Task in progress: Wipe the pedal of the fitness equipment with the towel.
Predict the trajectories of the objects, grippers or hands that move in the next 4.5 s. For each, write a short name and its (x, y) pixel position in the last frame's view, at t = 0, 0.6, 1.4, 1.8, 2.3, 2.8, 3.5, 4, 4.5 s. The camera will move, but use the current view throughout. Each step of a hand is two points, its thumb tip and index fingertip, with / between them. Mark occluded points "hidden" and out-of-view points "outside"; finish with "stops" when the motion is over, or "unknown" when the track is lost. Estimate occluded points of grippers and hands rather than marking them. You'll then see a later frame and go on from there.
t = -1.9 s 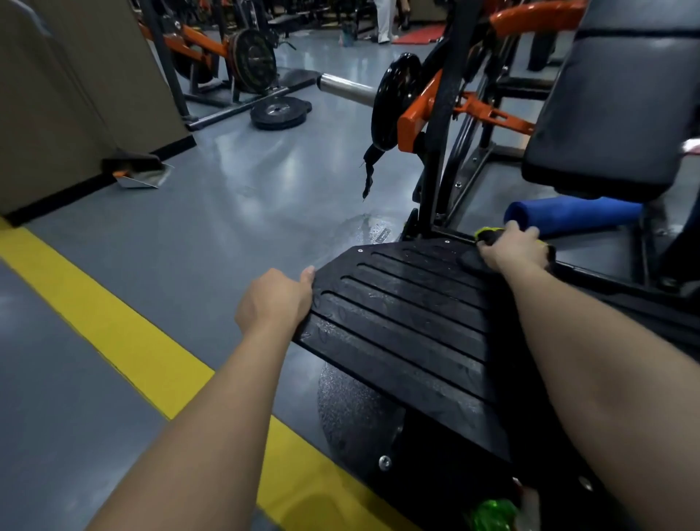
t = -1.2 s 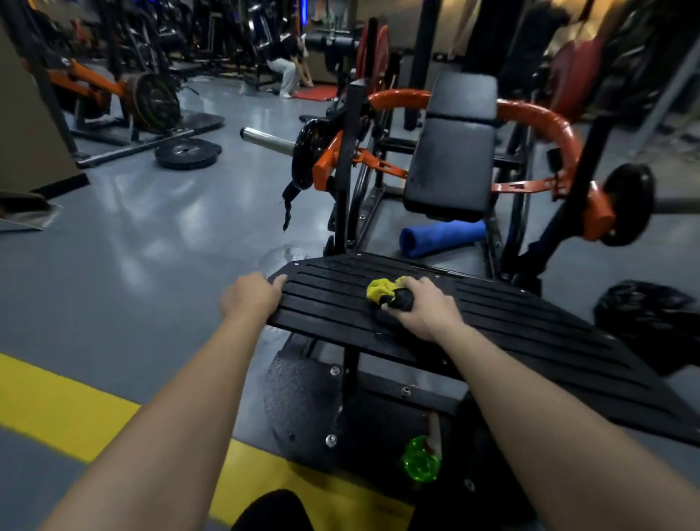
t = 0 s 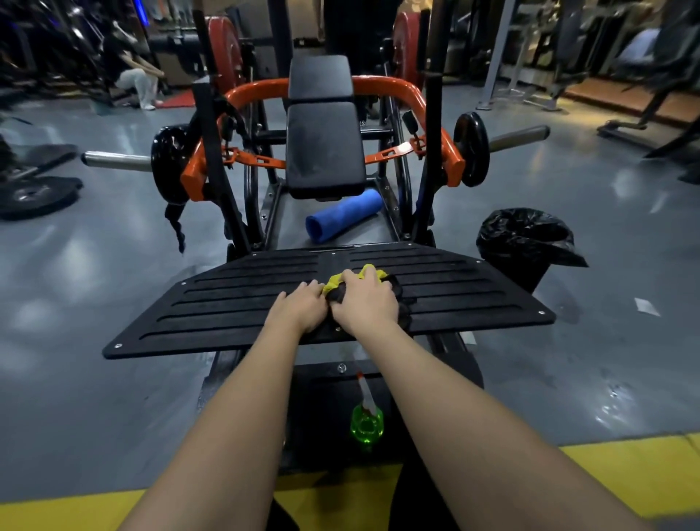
yellow and dark grey towel: (341, 288) (489, 284) (338, 283) (458, 280) (344, 281) (388, 279) (355, 280) (344, 260) (452, 260)
right hand: (332, 301)/(346, 284) (480, 290)/(504, 278) (327, 295)/(344, 279) (449, 283)/(470, 272) (334, 291)/(352, 276) (383, 284)/(395, 270) (348, 287)/(361, 272) (339, 264)/(349, 252) (446, 266)/(461, 255)

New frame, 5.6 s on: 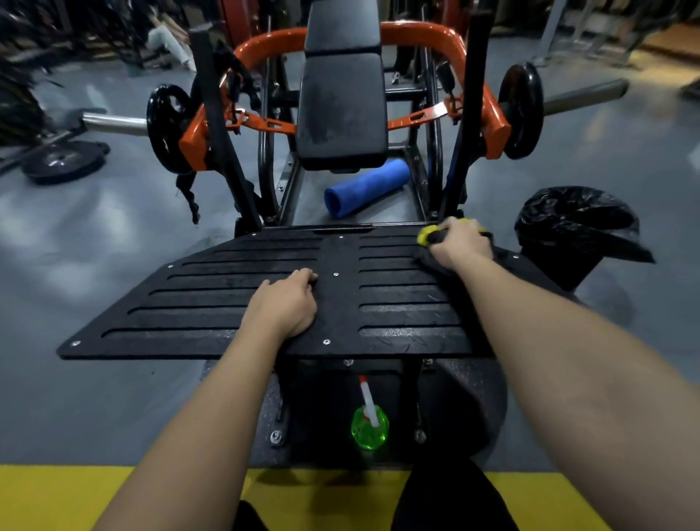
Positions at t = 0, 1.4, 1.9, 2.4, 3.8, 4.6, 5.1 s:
yellow and dark grey towel: (434, 240) (407, 228) (339, 285) (110, 297) (190, 274) (316, 266) (209, 256)
left hand: (303, 282)/(313, 276) (302, 280)/(313, 271) (259, 265)/(277, 254) (49, 296)/(88, 304) (108, 318)/(114, 318) (103, 310)/(103, 314) (108, 298)/(105, 312)
right hand: (433, 246)/(443, 232) (409, 236)/(416, 222) (336, 291)/(344, 271) (95, 317)/(117, 293) (183, 272)/(201, 258) (313, 272)/(326, 254) (205, 256)/(219, 243)

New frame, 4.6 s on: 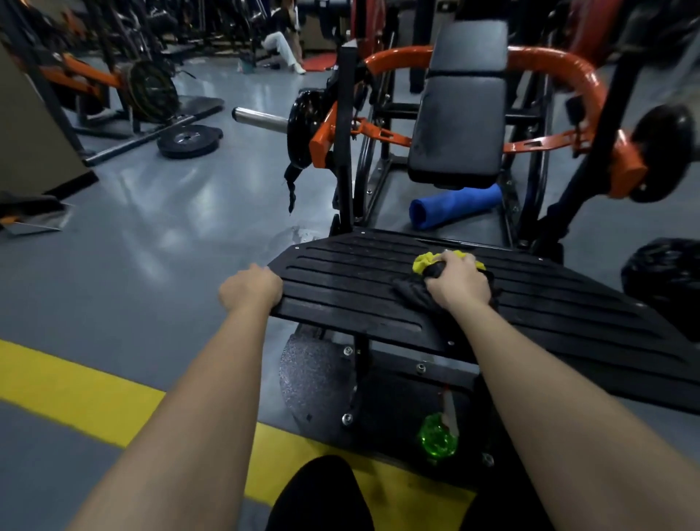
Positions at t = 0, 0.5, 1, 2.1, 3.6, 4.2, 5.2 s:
yellow and dark grey towel: (431, 274) (330, 246) (373, 253) (302, 253) (324, 281) (600, 322) (460, 343)
left hand: (260, 275)/(253, 278) (260, 266)/(250, 277) (259, 266)/(251, 277) (258, 267)/(251, 277) (267, 237)/(264, 265) (427, 294)/(408, 297) (481, 365)/(451, 272)
right hand: (429, 279)/(442, 264) (328, 246)/(339, 236) (374, 259)/(380, 243) (303, 255)/(304, 241) (319, 288)/(324, 272) (599, 326)/(619, 315) (496, 279)/(454, 293)

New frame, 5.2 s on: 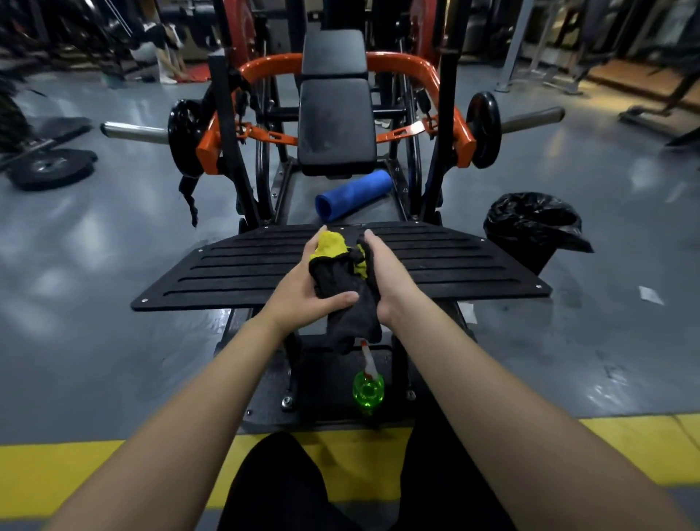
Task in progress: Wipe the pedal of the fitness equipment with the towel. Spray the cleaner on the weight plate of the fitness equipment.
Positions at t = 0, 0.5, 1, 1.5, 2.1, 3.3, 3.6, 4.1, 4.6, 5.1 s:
yellow and dark grey towel: (346, 287) (332, 260) (335, 278) (335, 275) (463, 251) outside outside outside outside outside
green spray bottle: (369, 386) (369, 386) (366, 384) (370, 383) (513, 268) outside outside outside outside outside
left hand: (359, 296)/(330, 235) (326, 261)/(319, 232) (338, 265)/(317, 254) (330, 266)/(312, 255) (452, 217)/(439, 207) outside outside outside outside outside
right hand: (361, 230)/(336, 250) (372, 320)/(376, 338) (356, 361)/(371, 354) (372, 368)/(376, 364) (547, 182)/(544, 208) outside outside outside outside outside

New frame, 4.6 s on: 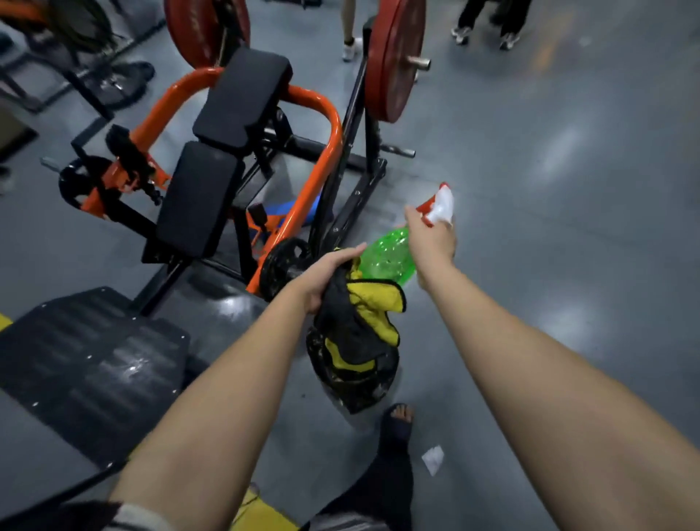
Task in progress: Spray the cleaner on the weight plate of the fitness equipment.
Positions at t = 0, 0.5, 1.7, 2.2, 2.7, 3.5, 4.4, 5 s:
yellow and dark grey towel: (359, 320) (418, 135) outside outside outside outside outside outside
green spray bottle: (396, 251) (471, 124) outside outside outside outside outside outside
left hand: (369, 255)/(382, 272) (399, 90)/(403, 103) outside outside outside outside outside outside
right hand: (410, 211)/(430, 203) (459, 96)/(459, 57) outside outside outside outside outside outside

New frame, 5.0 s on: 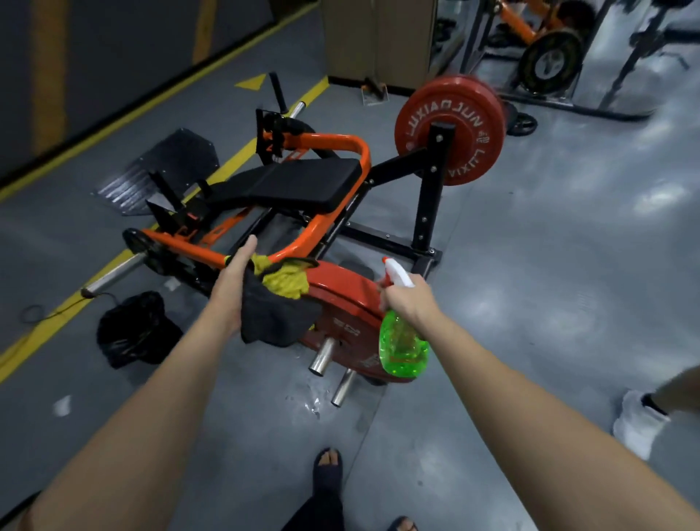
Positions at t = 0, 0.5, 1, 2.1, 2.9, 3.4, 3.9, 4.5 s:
yellow and dark grey towel: (278, 300) (280, 294) (268, 279) (304, 234) (353, 220) (367, 171) (353, 156) (301, 189)
green spray bottle: (402, 335) (267, 207) (265, 208) (247, 228) (330, 175) (343, 130) (350, 127) (326, 148)
left hand: (261, 238)/(285, 260) (289, 242)/(297, 226) (281, 230)/(292, 215) (267, 217)/(269, 222) (324, 184)/(340, 190) (344, 138)/(359, 150) (336, 125)/(344, 137) (283, 174)/(291, 181)
right hand: (383, 300)/(374, 285) (253, 205)/(255, 211) (245, 216)/(287, 198) (302, 217)/(313, 206) (358, 152)/(352, 195) (351, 162)/(361, 172) (346, 151)/(349, 155) (320, 164)/(325, 153)

